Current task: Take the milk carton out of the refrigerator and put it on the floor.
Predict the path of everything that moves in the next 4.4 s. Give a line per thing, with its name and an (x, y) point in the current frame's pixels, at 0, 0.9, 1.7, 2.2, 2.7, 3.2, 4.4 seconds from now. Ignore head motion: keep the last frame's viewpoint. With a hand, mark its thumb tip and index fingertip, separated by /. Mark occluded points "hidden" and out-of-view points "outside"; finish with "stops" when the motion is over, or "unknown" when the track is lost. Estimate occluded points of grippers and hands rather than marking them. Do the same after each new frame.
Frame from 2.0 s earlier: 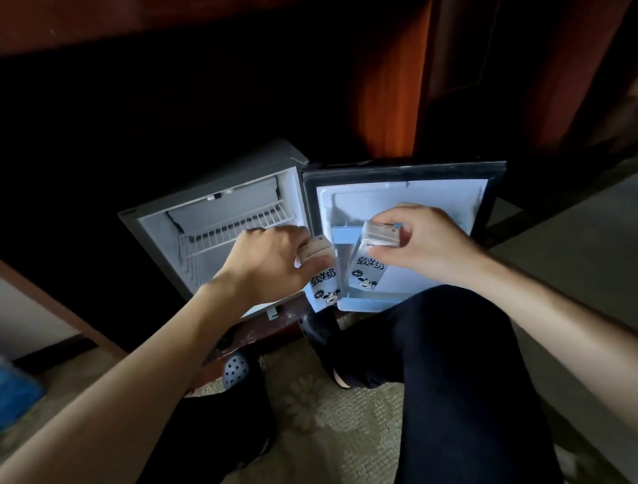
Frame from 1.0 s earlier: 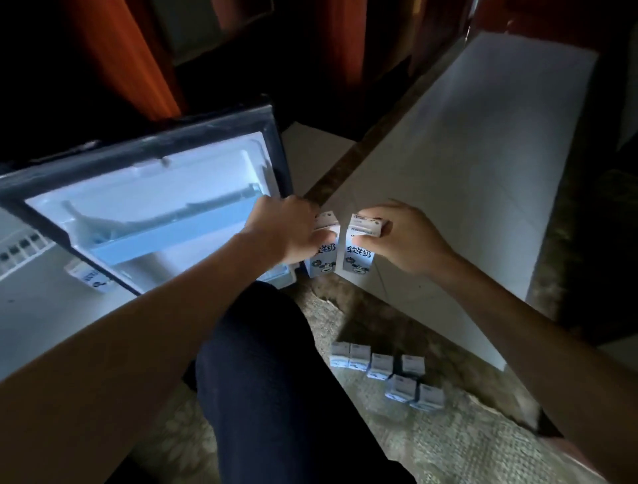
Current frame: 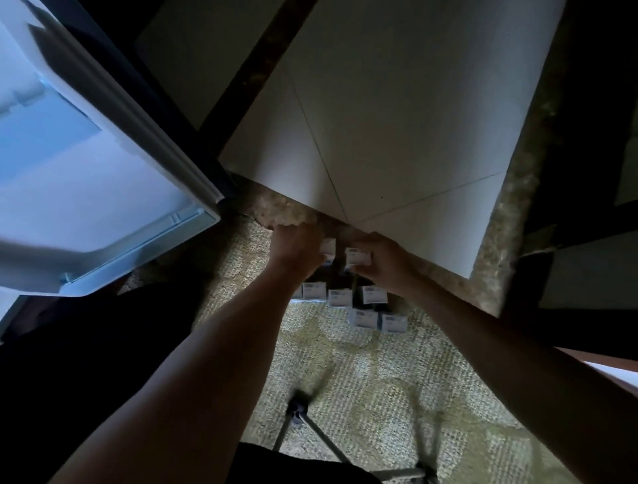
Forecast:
small blue-white milk carton: (328, 250) (321, 269) (318, 277) stops
small blue-white milk carton: (358, 259) (355, 271) (357, 279) stops
left hand: (321, 253)/(313, 235) (311, 272)/(305, 254) outside outside outside outside outside
right hand: (354, 272)/(348, 247) (357, 267)/(352, 249) (93, 232)/(71, 193) outside outside outside outside

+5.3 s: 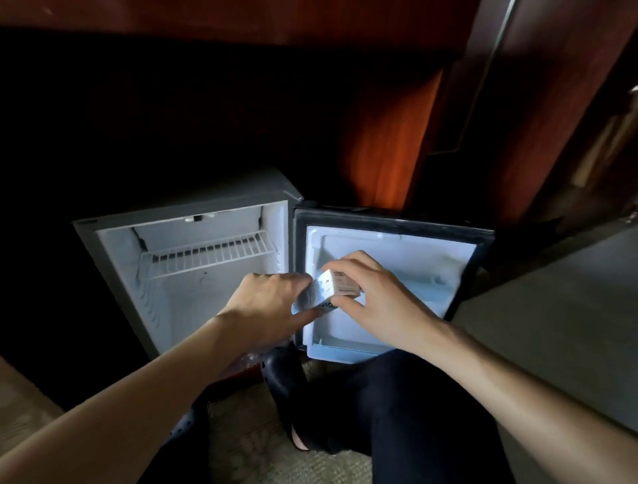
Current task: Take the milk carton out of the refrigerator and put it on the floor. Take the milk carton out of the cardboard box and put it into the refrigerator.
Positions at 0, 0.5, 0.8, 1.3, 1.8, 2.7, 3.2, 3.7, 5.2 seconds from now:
small blue-white milk carton: (334, 288) (528, 329) (575, 407) outside outside outside outside hidden hidden
left hand: (330, 304)/(301, 295) (522, 350)/(489, 323) (561, 421)/(534, 387) outside/(504, 463) outside/(478, 471) outside/(466, 477) (485, 413)/(486, 380) (338, 266)/(338, 224) outside
right hand: (335, 296)/(323, 271) (542, 340)/(544, 311) (578, 410)/(578, 380) outside/(538, 468) outside outside (504, 437)/(501, 422) (372, 264)/(368, 240) unknown

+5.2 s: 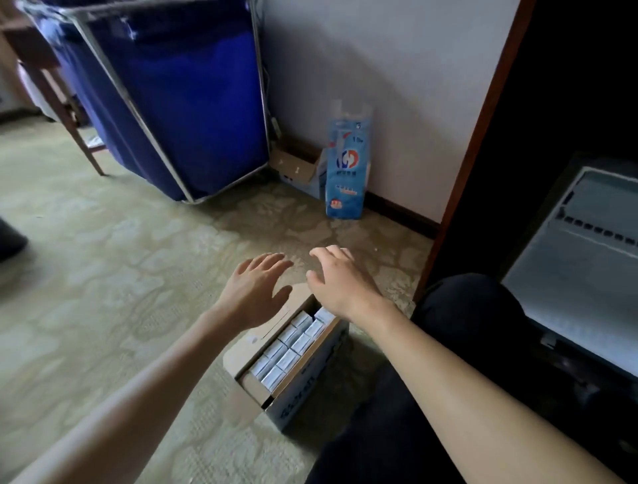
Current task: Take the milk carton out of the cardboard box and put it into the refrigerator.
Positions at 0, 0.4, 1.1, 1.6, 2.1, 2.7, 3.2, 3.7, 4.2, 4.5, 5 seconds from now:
small blue-white milk carton: (272, 378) (272, 378) (272, 378) (276, 376) (275, 375) (275, 373) (267, 366) (250, 365) (249, 365) (248, 362) (273, 332)
small blue-white milk carton: (288, 360) (288, 360) (288, 360) (288, 360) (288, 360) (288, 360) (288, 360) (288, 360) (279, 370) (279, 357) (300, 325)
left hand: (293, 284)/(293, 256) (270, 343)/(269, 323) (279, 371)/(271, 366) (279, 374)/(269, 368) (272, 379)/(267, 366) (278, 373)/(267, 369) (274, 368)/(261, 358) (250, 370)/(241, 355) (254, 367)/(244, 352) (255, 366)/(240, 357) (283, 335)/(269, 325)
right hand: (311, 266)/(312, 250) (293, 317)/(294, 301) (285, 366)/(284, 352) (293, 364)/(283, 353) (298, 361)/(286, 354) (284, 366)/(286, 350) (284, 367)/(287, 349) (283, 368)/(286, 353) (277, 371)/(280, 356) (272, 362)/(278, 348) (293, 322)/(306, 312)

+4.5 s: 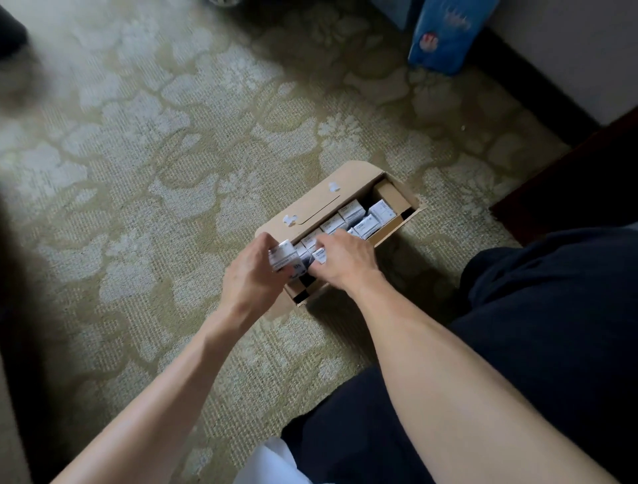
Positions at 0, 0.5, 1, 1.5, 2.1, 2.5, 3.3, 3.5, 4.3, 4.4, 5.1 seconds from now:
small blue-white milk carton: (285, 257) (328, 245) outside outside outside outside outside outside outside outside outside
small blue-white milk carton: (321, 255) (365, 241) outside outside outside outside outside outside outside outside outside
left hand: (294, 266)/(277, 252) (338, 248)/(322, 232) outside outside outside outside outside outside outside outside outside
right hand: (312, 262)/(320, 245) (357, 237)/(376, 223) outside outside outside outside outside outside outside outside outside

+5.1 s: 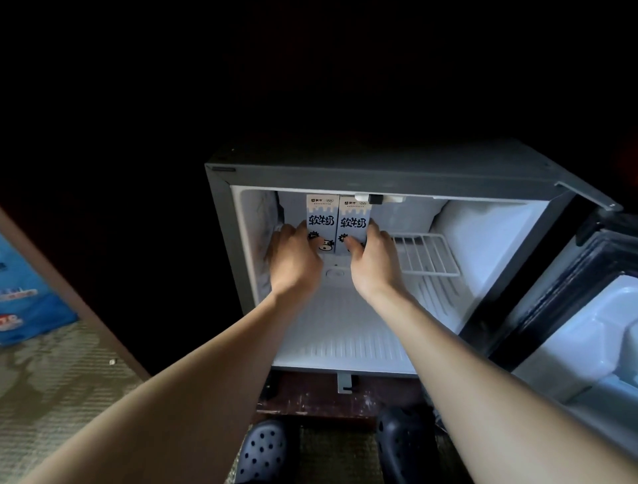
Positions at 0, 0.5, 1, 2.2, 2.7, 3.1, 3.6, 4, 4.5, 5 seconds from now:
left hand: (311, 238)/(307, 233) (312, 232)/(309, 237) (316, 293)/(303, 255) outside outside outside outside outside unknown
right hand: (350, 236)/(361, 227) (355, 231)/(356, 241) (348, 285)/(360, 246) unknown

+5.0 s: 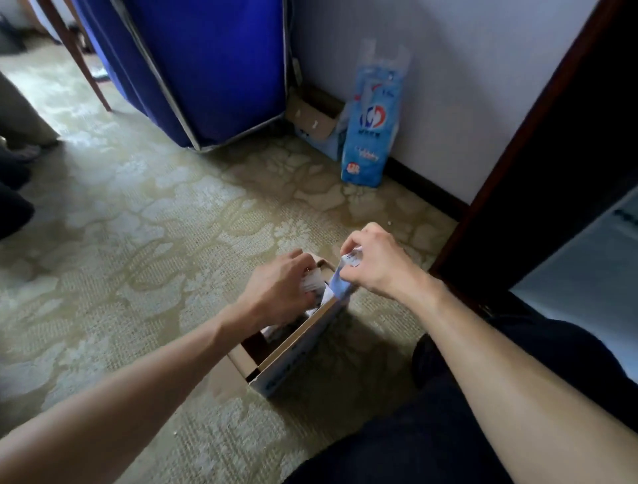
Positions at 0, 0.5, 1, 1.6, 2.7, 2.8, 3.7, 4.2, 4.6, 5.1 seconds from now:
small blue-white milk carton: (313, 284) (516, 264) outside outside outside outside outside outside outside outside
small blue-white milk carton: (345, 273) (531, 270) outside outside outside outside outside outside outside outside
left hand: (319, 293)/(315, 273) (485, 263)/(484, 238) outside outside outside outside outside outside outside outside
right hand: (345, 269)/(343, 257) (540, 263)/(538, 253) outside outside outside outside outside outside outside outside

